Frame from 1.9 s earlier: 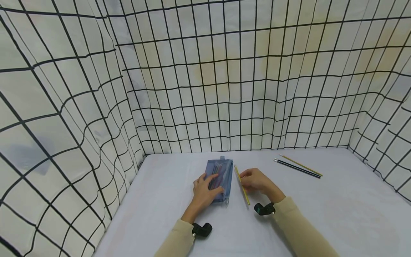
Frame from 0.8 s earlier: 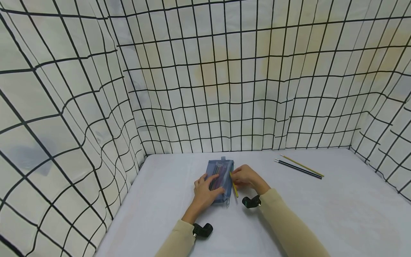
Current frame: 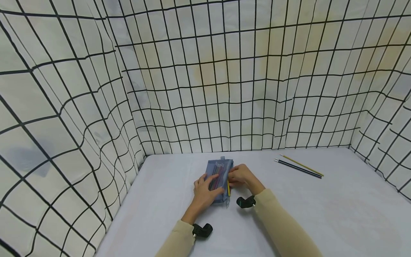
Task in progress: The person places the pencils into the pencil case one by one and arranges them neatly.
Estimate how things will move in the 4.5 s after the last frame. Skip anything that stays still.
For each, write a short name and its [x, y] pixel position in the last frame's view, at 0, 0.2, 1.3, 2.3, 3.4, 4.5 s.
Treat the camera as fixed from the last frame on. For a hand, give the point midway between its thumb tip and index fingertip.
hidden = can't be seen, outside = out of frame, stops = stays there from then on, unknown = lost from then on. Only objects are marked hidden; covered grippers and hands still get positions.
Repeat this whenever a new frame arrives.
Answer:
right hand: [221, 174] [220, 173] [253, 168] [285, 167] [291, 171] [284, 167]

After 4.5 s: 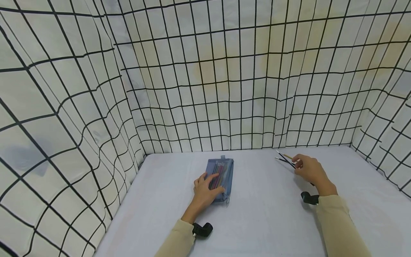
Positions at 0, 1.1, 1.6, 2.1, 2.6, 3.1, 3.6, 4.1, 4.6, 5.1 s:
black pencil: [295, 167] [289, 166] [284, 167] [276, 168] [267, 171] [256, 177] [249, 182] [240, 187] [232, 183] [229, 180]
right hand: [285, 166] [279, 161] [274, 162] [266, 163] [257, 167] [247, 172] [239, 177] [231, 182] [224, 177] [221, 174]

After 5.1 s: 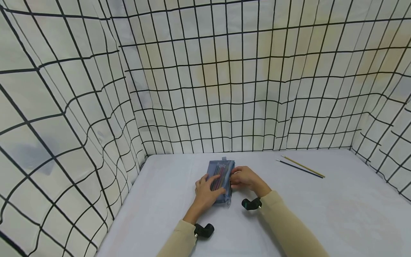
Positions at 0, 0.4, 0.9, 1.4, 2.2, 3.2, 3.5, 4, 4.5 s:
dark blue pencil: [300, 168] [300, 168] [300, 168] [300, 168] [300, 168] [298, 171] [296, 174] [296, 175] [292, 172]
right hand: [223, 175] [221, 175] [225, 176] [251, 168] [282, 164] [289, 170] [288, 172] [286, 172] [281, 168]

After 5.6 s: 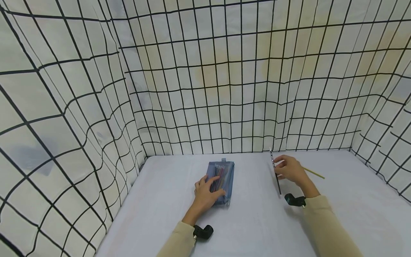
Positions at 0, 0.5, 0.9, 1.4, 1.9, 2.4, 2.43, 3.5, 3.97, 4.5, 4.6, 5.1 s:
dark blue pencil: [275, 173] [267, 174] [262, 178] [253, 183] [244, 190] [237, 190] [237, 189] [228, 183] hidden hidden hidden hidden
right hand: [265, 166] [258, 168] [253, 171] [243, 177] [233, 183] [228, 182] [227, 182] [221, 174] [221, 175] [236, 171] [241, 168] [268, 161]

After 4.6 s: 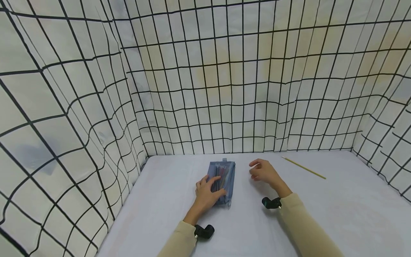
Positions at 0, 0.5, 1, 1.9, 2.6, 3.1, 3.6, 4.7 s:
yellow pencil: [304, 168] [304, 168] [304, 168] [301, 170] [297, 175] [295, 170] [288, 167] [282, 166]
right hand: [242, 168] [269, 161] [283, 163] [289, 168] [286, 171] [283, 167] [279, 165] [272, 161]

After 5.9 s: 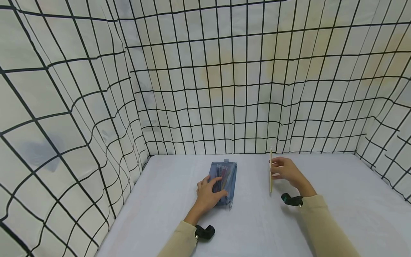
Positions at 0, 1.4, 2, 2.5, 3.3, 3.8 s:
yellow pencil: [271, 172] [251, 184] [243, 188] [237, 185] [232, 183] [230, 183]
right hand: [261, 165] [241, 177] [234, 181] [228, 178] [224, 176] [224, 176]

